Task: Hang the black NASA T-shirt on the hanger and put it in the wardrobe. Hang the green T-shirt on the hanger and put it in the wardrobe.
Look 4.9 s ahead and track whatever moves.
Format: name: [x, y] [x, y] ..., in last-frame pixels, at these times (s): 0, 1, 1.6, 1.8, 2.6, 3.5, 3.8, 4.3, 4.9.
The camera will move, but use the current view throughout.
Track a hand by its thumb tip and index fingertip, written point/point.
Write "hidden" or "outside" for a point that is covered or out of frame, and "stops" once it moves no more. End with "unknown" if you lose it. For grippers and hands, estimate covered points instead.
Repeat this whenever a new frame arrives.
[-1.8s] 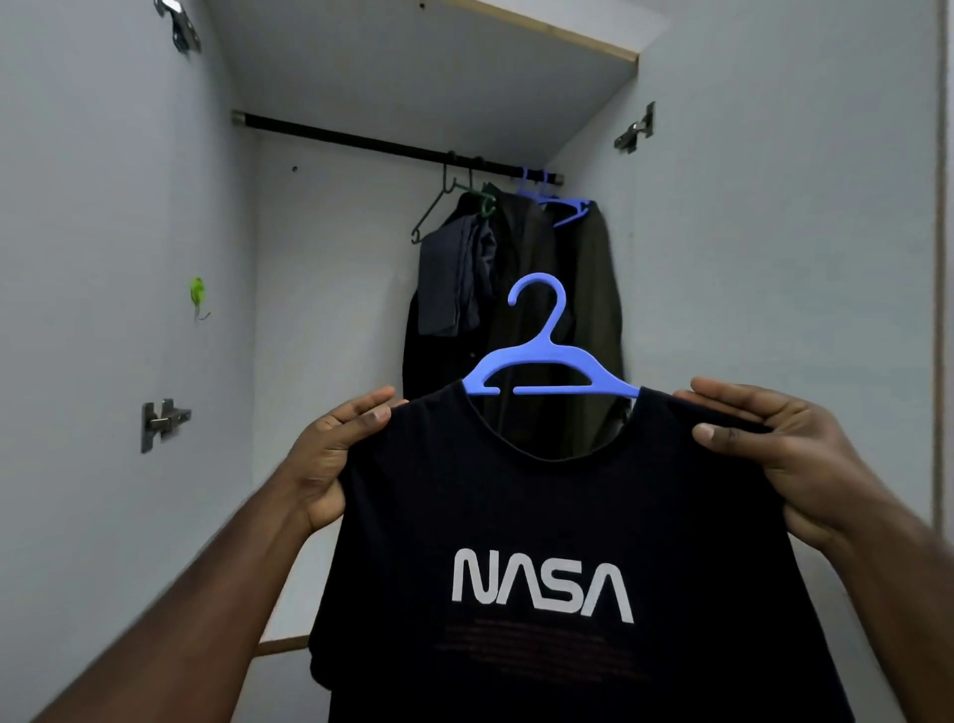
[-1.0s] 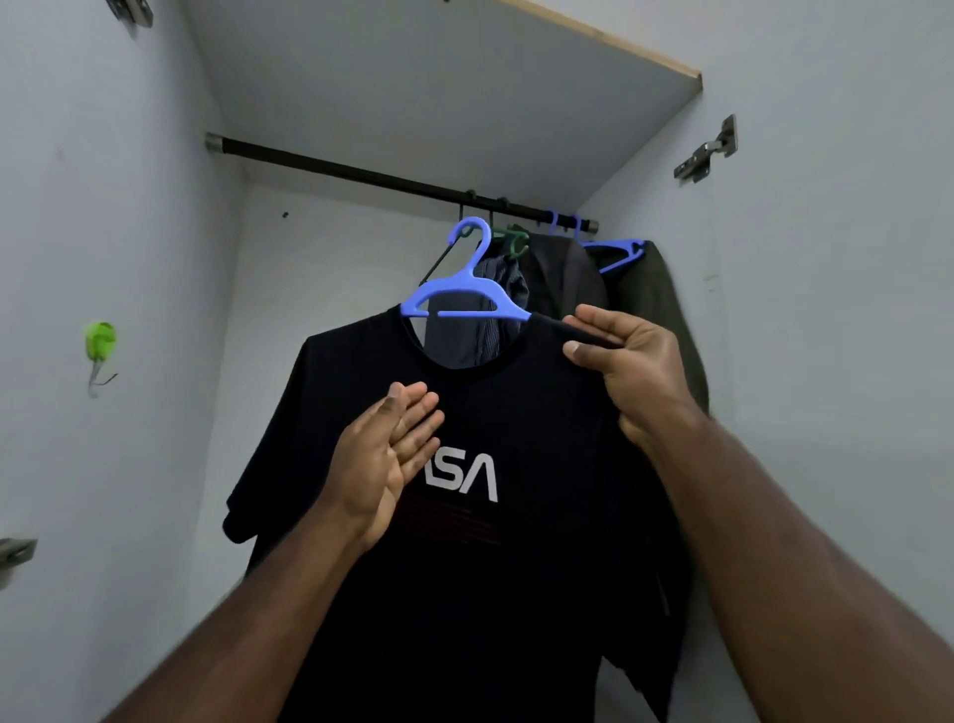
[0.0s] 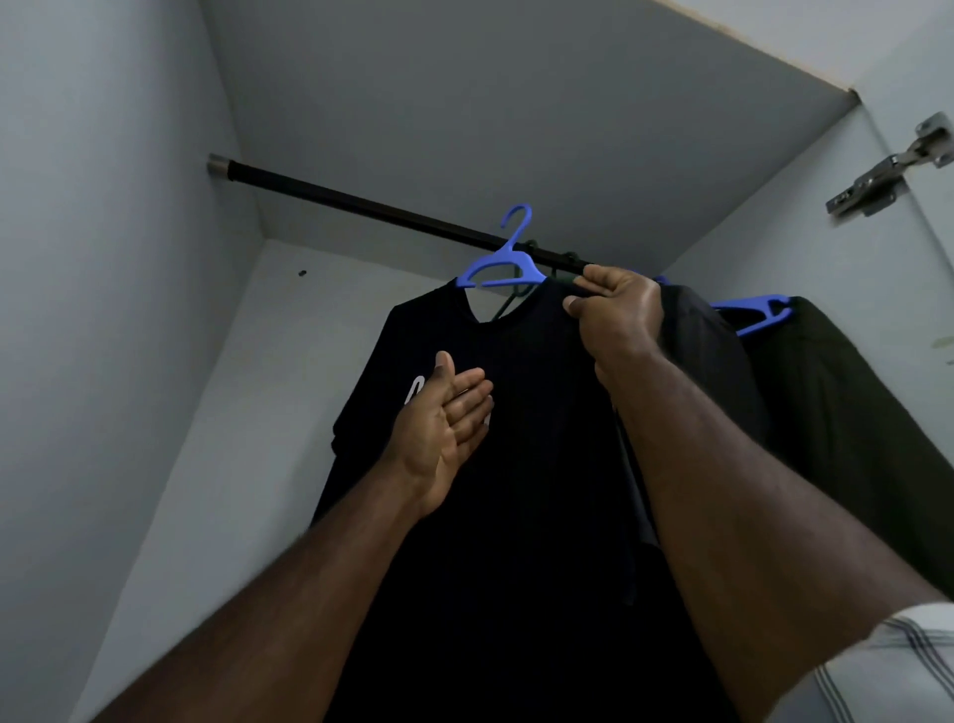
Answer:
black NASA T-shirt: [492, 492] [515, 493] [514, 562] [514, 562] [514, 562] hidden hidden hidden hidden
blue plastic hanger: [505, 256] [483, 278] [471, 276] [471, 276] hidden hidden hidden hidden hidden
left hand: [448, 354]/[487, 372] [488, 379]/[503, 386] [514, 462]/[476, 407] [526, 490]/[483, 425] unknown
right hand: [563, 303]/[586, 271] [562, 331]/[604, 283] [571, 423]/[581, 346] [578, 472]/[580, 386] unknown

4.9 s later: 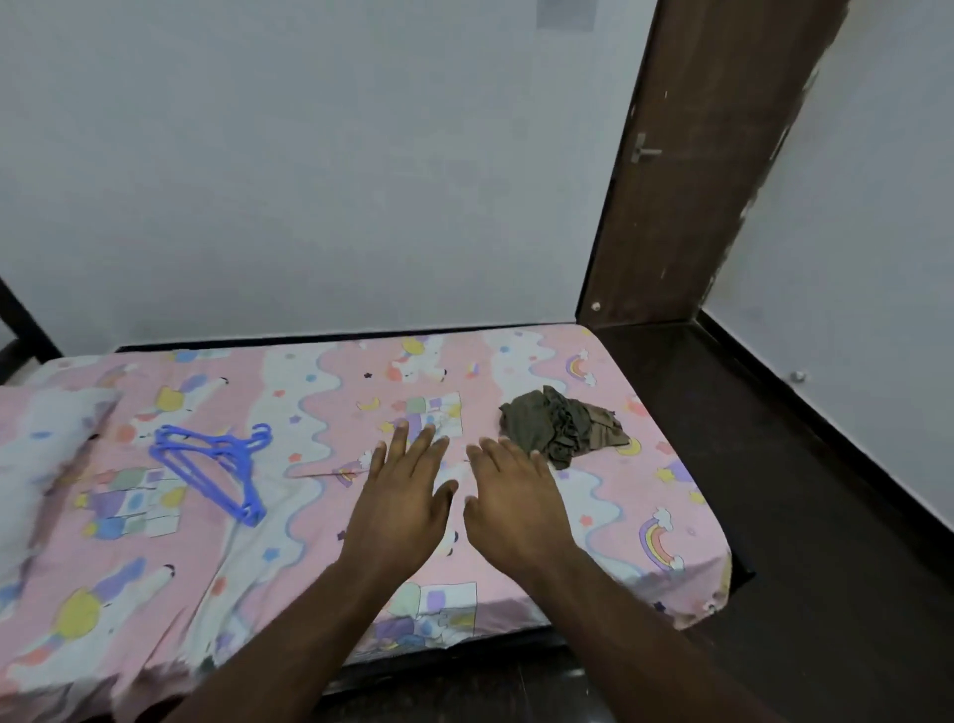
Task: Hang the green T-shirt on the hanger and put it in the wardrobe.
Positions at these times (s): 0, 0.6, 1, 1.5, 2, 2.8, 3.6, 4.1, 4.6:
green FINISH STRONG T-shirt: [543, 423] [543, 423] [543, 423] [544, 415] [534, 385] [355, 363] [367, 401] [371, 392] [353, 388]
left hand: [451, 480]/[444, 437] [528, 413]/[527, 416] [556, 397]/[558, 406] [544, 413]/[540, 412] [516, 376]/[521, 374] [312, 315]/[320, 308] [287, 389]/[292, 384] [294, 364]/[294, 357] [302, 412]/[304, 410]
right hand: [473, 493]/[471, 443] [588, 423]/[584, 432] [602, 398]/[601, 404] [566, 413]/[563, 413] [540, 379]/[540, 377] [420, 281]/[412, 277] [451, 382]/[446, 382] [434, 327]/[432, 326] [392, 387]/[389, 396]

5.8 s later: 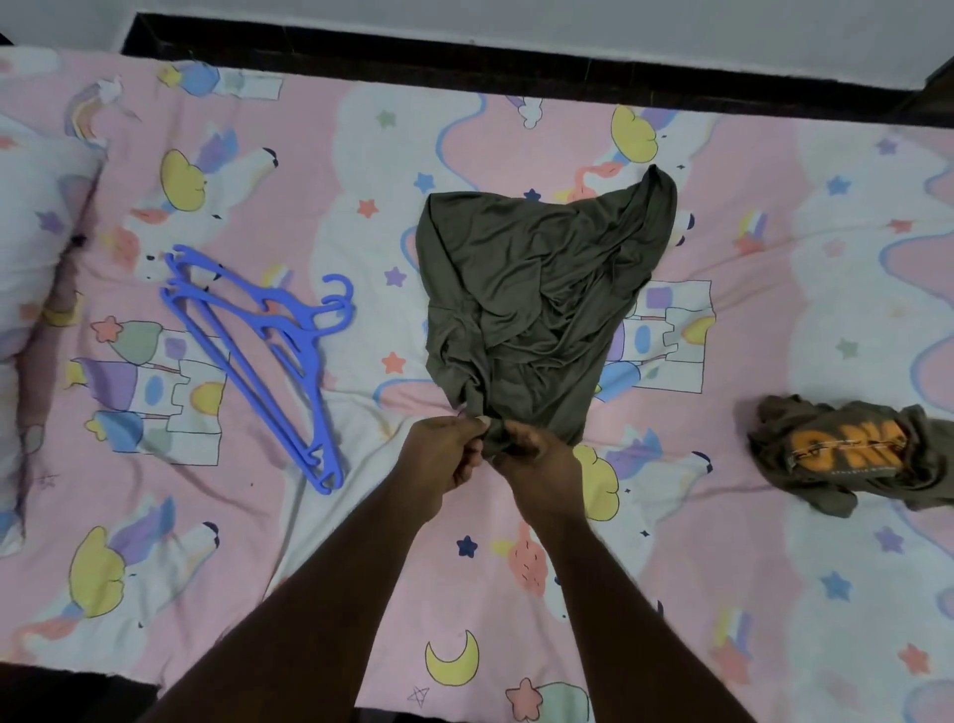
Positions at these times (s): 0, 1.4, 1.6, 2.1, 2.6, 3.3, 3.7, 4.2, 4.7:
green FINISH STRONG T-shirt: [529, 306] [533, 289] [540, 280] [609, 257] [948, 409] hidden hidden hidden hidden
left hand: [482, 420]/[484, 437] [479, 356]/[472, 334] [489, 352]/[483, 328] [529, 343]/[525, 300] [686, 304]/[643, 308] unknown
right hand: [490, 452]/[494, 431] [596, 334]/[588, 330] [626, 308]/[623, 305] [759, 190]/[723, 157] unknown

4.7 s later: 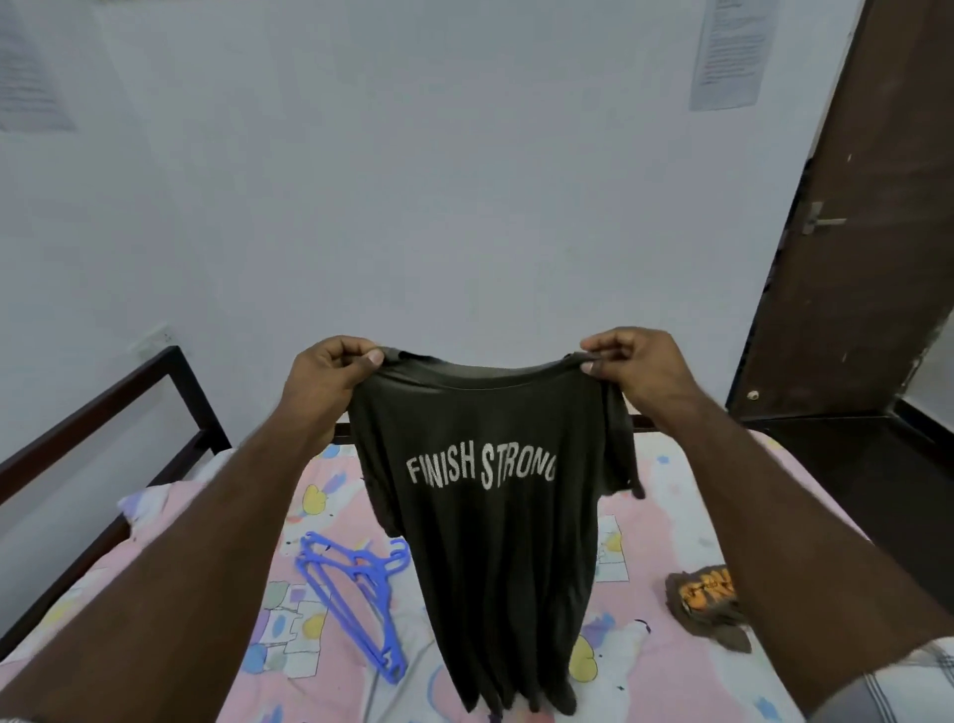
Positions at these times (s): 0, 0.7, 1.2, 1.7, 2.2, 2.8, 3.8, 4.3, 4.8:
green FINISH STRONG T-shirt: [492, 522] [462, 467] [489, 556] [506, 591] [507, 605] stops
blue plastic hanger: [362, 578] [362, 578] [362, 578] [362, 578] [362, 578] [362, 578] [481, 511] [482, 491] [449, 478]
left hand: [378, 352]/[383, 355] [352, 360]/[354, 354] [402, 482]/[403, 481] [447, 511]/[445, 510] [436, 576]/[427, 574] [361, 625]/[349, 631] [440, 537]/[440, 535] [494, 511]/[495, 507] [471, 493]/[471, 492]
right hand: [584, 371]/[585, 351] [613, 360]/[584, 357] [588, 485]/[570, 478] [558, 511]/[550, 508] [512, 574]/[508, 571] [393, 626]/[396, 620] [495, 557]/[491, 553] [535, 534]/[535, 533] [517, 536]/[518, 544]

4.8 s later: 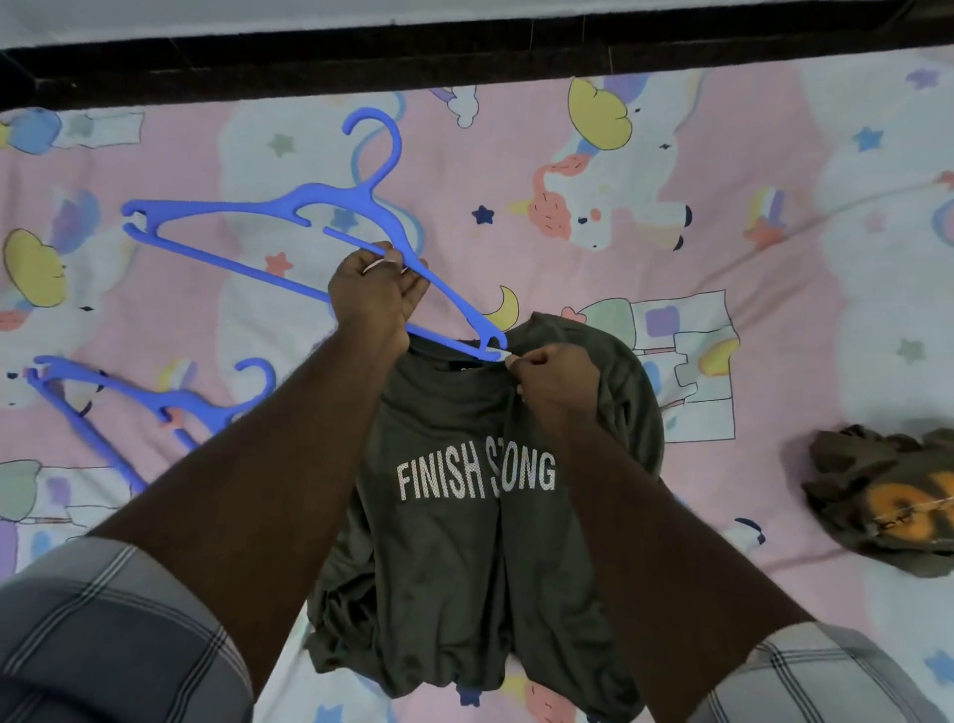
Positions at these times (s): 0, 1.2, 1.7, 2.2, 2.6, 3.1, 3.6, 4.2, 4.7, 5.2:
green FINISH STRONG T-shirt: [492, 514] [491, 508] [489, 508] [515, 503] [511, 506] [512, 506] [499, 501] [492, 497] [516, 502] [510, 565]
blue plastic hanger: [347, 201] [488, 294] [496, 295] [549, 300] [569, 304] [588, 305] [602, 312] [547, 299] [524, 331] [520, 264]
left hand: [398, 259]/[398, 254] [398, 342]/[402, 340] [402, 366]/[406, 359] [400, 365]/[400, 353] [412, 357]/[418, 358] [438, 344]/[436, 361] [404, 335]/[404, 342] [432, 290]/[421, 318] [451, 367]/[459, 362] [414, 418]/[433, 403]
right hand: [510, 354]/[512, 369] [531, 309]/[529, 312] [422, 358]/[422, 356] [525, 374]/[518, 376] [481, 303]/[470, 296] [505, 297]/[478, 285] [515, 313]/[484, 302] [483, 334]/[458, 327] [532, 278]/[555, 268] [562, 173]/[553, 164]

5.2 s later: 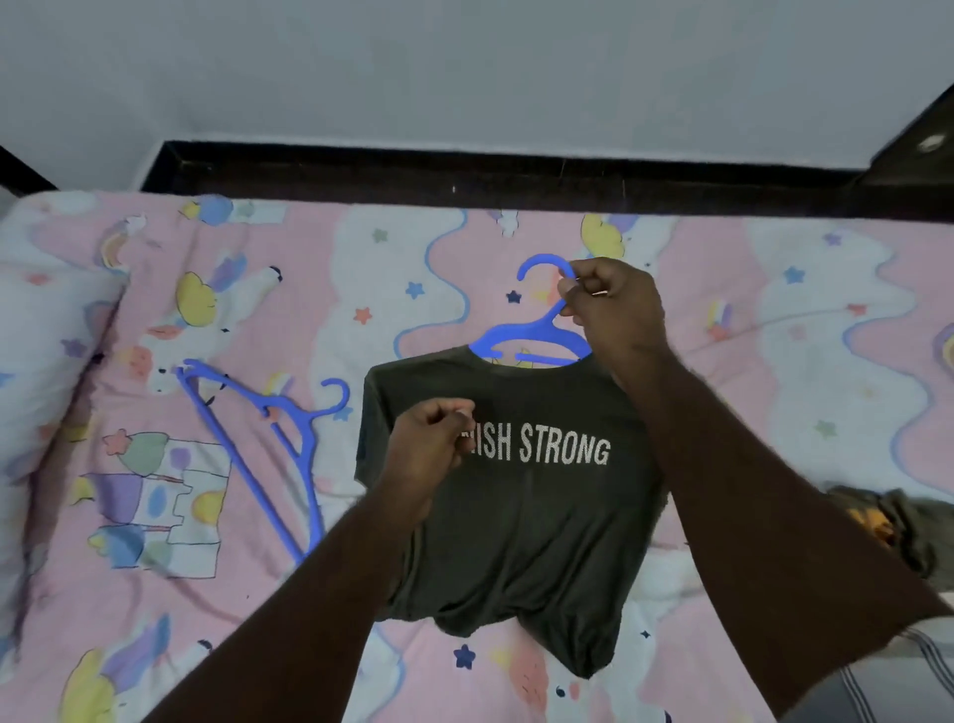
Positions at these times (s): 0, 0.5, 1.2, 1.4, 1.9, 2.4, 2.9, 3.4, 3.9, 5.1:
green FINISH STRONG T-shirt: [514, 492] [465, 645] hidden hidden hidden hidden hidden hidden hidden hidden
blue plastic hanger: [537, 331] [464, 39] hidden hidden hidden hidden hidden hidden hidden hidden
left hand: [461, 414]/[474, 406] [334, 377]/[365, 360] unknown

